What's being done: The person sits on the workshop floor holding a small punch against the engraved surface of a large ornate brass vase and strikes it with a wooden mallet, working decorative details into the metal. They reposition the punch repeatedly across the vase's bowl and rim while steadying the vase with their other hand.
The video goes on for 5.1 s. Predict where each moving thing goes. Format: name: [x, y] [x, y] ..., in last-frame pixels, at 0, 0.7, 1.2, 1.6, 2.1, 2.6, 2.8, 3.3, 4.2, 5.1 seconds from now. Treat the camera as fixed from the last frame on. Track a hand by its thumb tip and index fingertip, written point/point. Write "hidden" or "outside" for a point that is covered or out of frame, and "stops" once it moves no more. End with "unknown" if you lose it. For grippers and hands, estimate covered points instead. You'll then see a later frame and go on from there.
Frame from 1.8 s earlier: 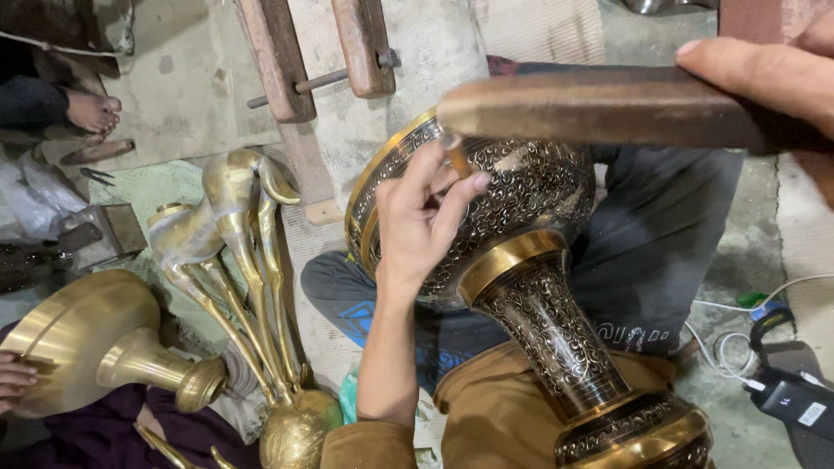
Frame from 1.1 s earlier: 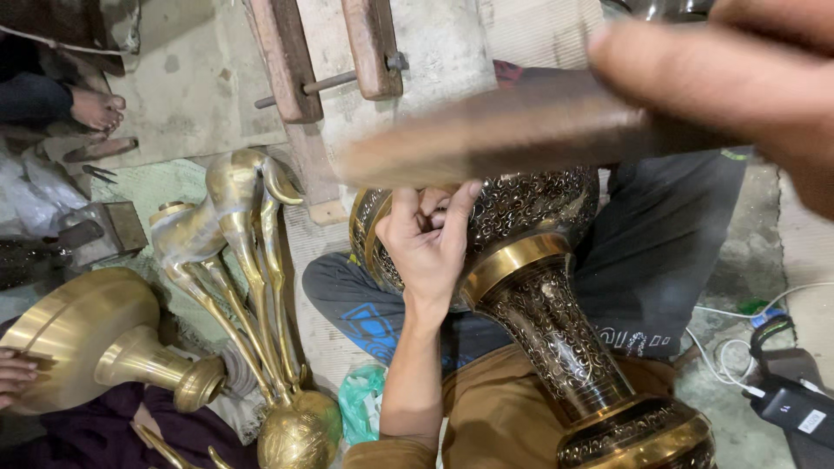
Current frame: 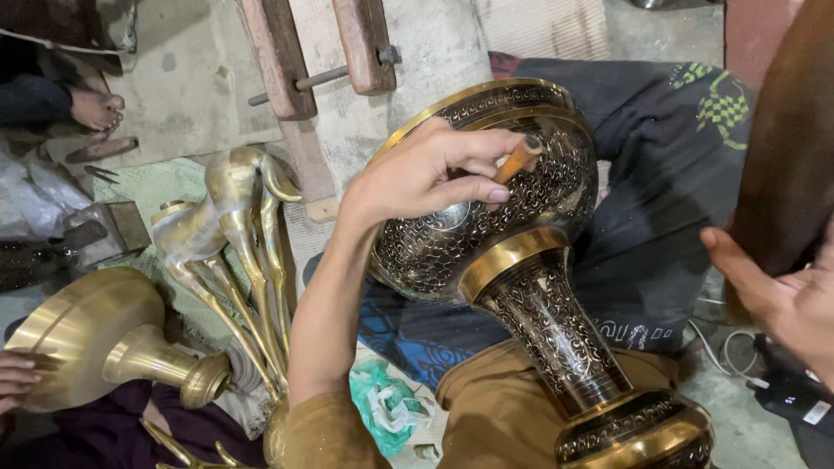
small orange-handled metal punch: [520, 158] [510, 157] [507, 157] [514, 151] [514, 154] [495, 172] [488, 183] [508, 189] [505, 178] [511, 174]
flat wooden mallet: [788, 163] [773, 138] [668, 178] [681, 171] [673, 176] [692, 166] [648, 183] [662, 200] [679, 182] [681, 187]
left hand: [502, 191]/[528, 137] [502, 194]/[515, 138] [500, 191]/[512, 141] [506, 187]/[522, 134] [507, 186]/[524, 130] [501, 204]/[517, 155] [489, 214]/[502, 161] [497, 210]/[516, 165] [492, 208]/[510, 164] [495, 204]/[517, 149]
right hand: [714, 257]/[714, 186] [729, 240]/[724, 168] [746, 220]/[730, 160] [757, 227]/[745, 156] [749, 228]/[730, 159] [758, 238]/[747, 154] [743, 241]/[708, 173] [754, 252]/[724, 180] [750, 237]/[750, 172] [753, 236]/[748, 174]

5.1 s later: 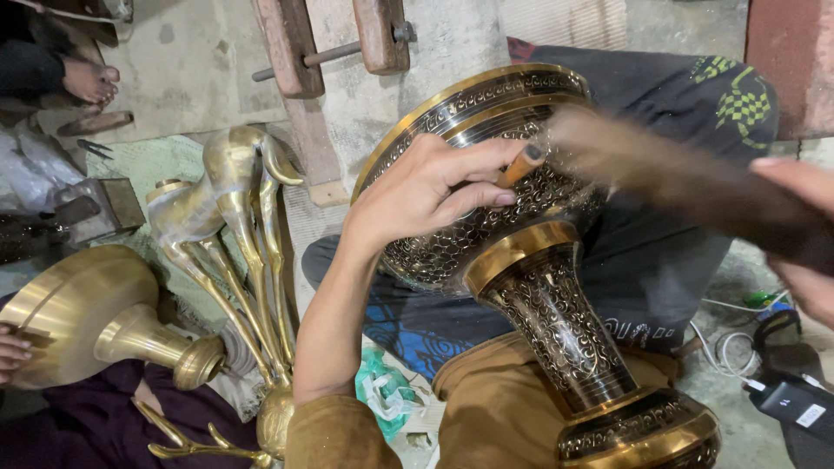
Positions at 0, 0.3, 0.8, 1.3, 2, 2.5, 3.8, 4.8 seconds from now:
small orange-handled metal punch: [523, 165] [519, 171] [500, 198] [493, 199] [497, 197] [497, 191] [474, 225] [470, 231]
flat wooden mallet: [691, 186] [684, 190] [682, 179] [669, 195] [670, 195] [670, 187] [647, 195] [650, 174]
left hand: [505, 195]/[531, 139] [505, 199]/[532, 143] [499, 220]/[507, 190] [500, 218]/[502, 185] [497, 218]/[501, 187] [498, 212]/[504, 181] [495, 224]/[489, 218] [486, 227]/[479, 223]
right hand: [760, 239]/[761, 176] [782, 236]/[753, 178] [779, 232]/[762, 169] [768, 225]/[739, 172] [766, 235]/[739, 188] [771, 223]/[729, 176] [772, 232]/[707, 170] [756, 220]/[699, 173]

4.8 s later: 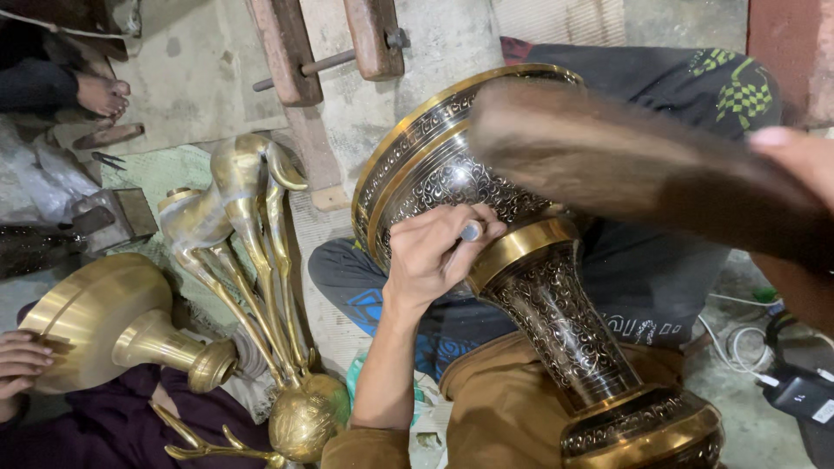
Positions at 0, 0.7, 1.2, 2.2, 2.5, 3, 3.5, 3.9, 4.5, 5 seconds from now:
flat wooden mallet: [652, 169] [626, 222] [620, 212] [625, 185] [623, 243] [613, 187] [596, 245] [588, 237] [596, 241] [612, 234]
left hand: [486, 227]/[479, 223] [478, 236]/[479, 223] [475, 235]/[480, 225] [496, 226]/[484, 229] [487, 243]/[494, 234] [492, 228]/[474, 231] [484, 255]/[480, 233] [479, 243]/[494, 238] [484, 250]/[480, 228] [476, 240]/[483, 228]
right hand: [761, 213]/[700, 167] [760, 202]/[703, 171] [740, 207]/[709, 172] [772, 209]/[704, 163] [751, 238]/[670, 196] [749, 206]/[690, 163] [737, 229]/[673, 204] [743, 211]/[675, 190] [742, 228]/[670, 193] [750, 228]/[690, 196]

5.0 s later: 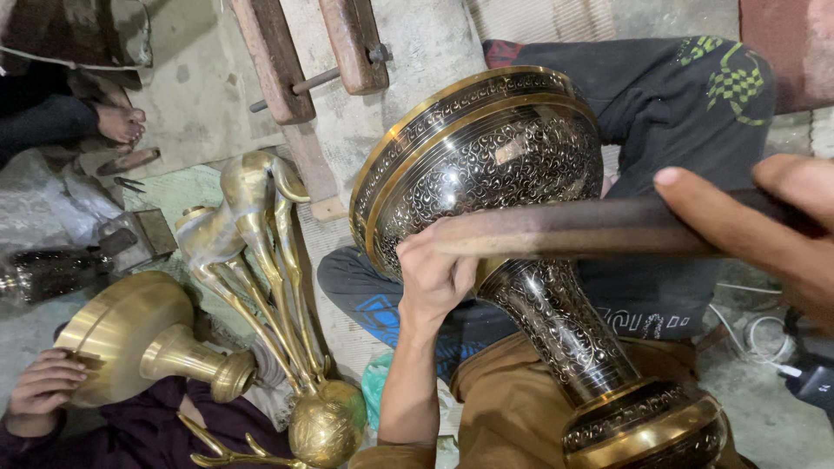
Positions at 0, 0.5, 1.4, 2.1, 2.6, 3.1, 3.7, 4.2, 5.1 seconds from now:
small orange-handled metal punch: hidden [523, 196] hidden hidden [532, 192] [458, 226] hidden hidden hidden
flat wooden mallet: [612, 228] [642, 175] [660, 218] [662, 213] [687, 194] [639, 203] [602, 243] [598, 238] [621, 228]
left hand: [476, 242]/[482, 229] [527, 212]/[528, 184] [524, 216]/[534, 183] [531, 216]/[533, 195] [531, 209]/[537, 179] [483, 232]/[471, 216] [478, 245]/[467, 229] [478, 253]/[474, 228] [468, 243]/[477, 221]
right hand: [753, 214]/[688, 186] [713, 232]/[704, 169] [763, 253]/[730, 180] [788, 248]/[743, 184] [765, 244]/[744, 183] [743, 257]/[697, 177] [759, 228]/[682, 185] [770, 212]/[690, 182] [785, 205]/[695, 167]

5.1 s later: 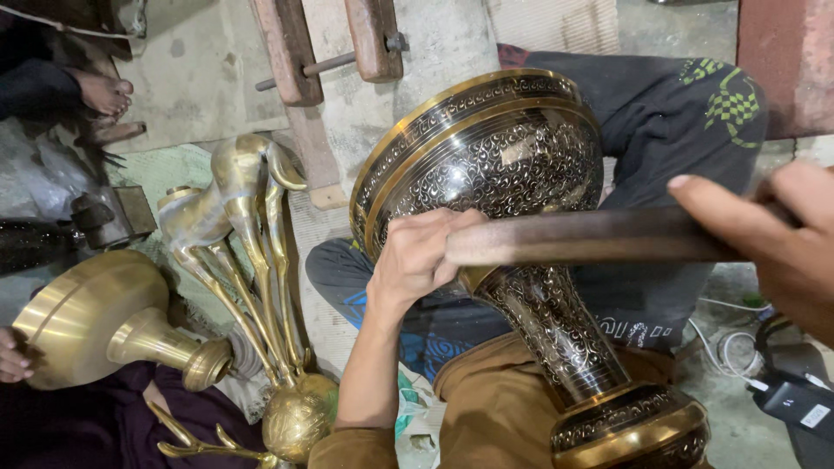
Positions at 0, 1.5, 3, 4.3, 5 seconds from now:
small orange-handled metal punch: hidden hidden [364, 199] [472, 176] hidden
flat wooden mallet: [612, 237] [615, 223] [623, 265] [633, 176] [601, 150]
left hand: [464, 242]/[476, 220] [455, 229]/[446, 214] [401, 209]/[374, 190] [501, 177]/[483, 158] [484, 182]/[470, 174]
right hand: [767, 226]/[688, 183] [757, 228]/[691, 175] [624, 342]/[614, 324] [651, 246]/[673, 197] [735, 162]/[684, 75]

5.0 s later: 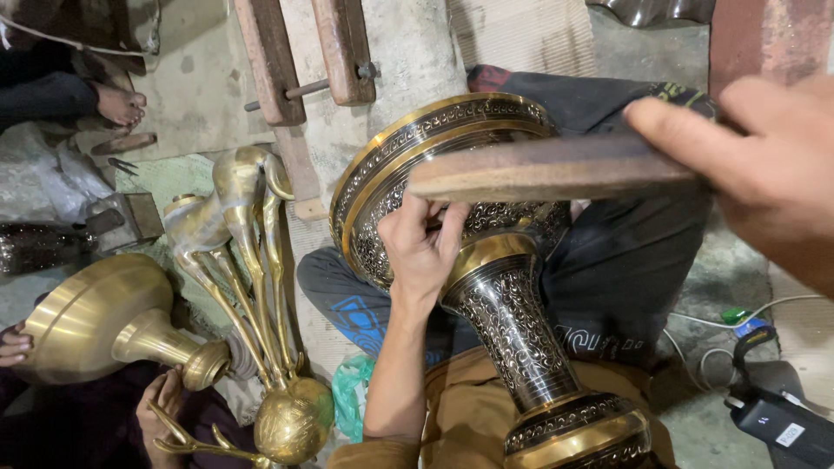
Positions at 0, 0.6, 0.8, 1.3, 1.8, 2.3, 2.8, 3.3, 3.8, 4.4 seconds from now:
small orange-handled metal punch: hidden hidden hidden hidden hidden [419, 190] [410, 185] [510, 215] [515, 221] [520, 223]
flat wooden mallet: [567, 169] [569, 159] [569, 159] [563, 145] [557, 151] [492, 107] [591, 146] [600, 225] [636, 257] [676, 259]
left hand: [461, 197]/[446, 189] [467, 197]/[449, 186] [468, 195]/[451, 185] [470, 192]/[454, 186] [469, 192]/[457, 187] [453, 192]/[430, 184] [443, 179]/[422, 166] [496, 236]/[523, 212] [500, 241]/[525, 222] [505, 243]/[528, 223]
right hand: [692, 183]/[639, 101] [717, 173]/[642, 94] [721, 168]/[645, 88] [704, 165]/[640, 94] [712, 174]/[643, 91] [653, 150]/[596, 77] [715, 168]/[668, 101] [631, 281]/[643, 229] [644, 299]/[672, 253] [648, 298]/[682, 265]

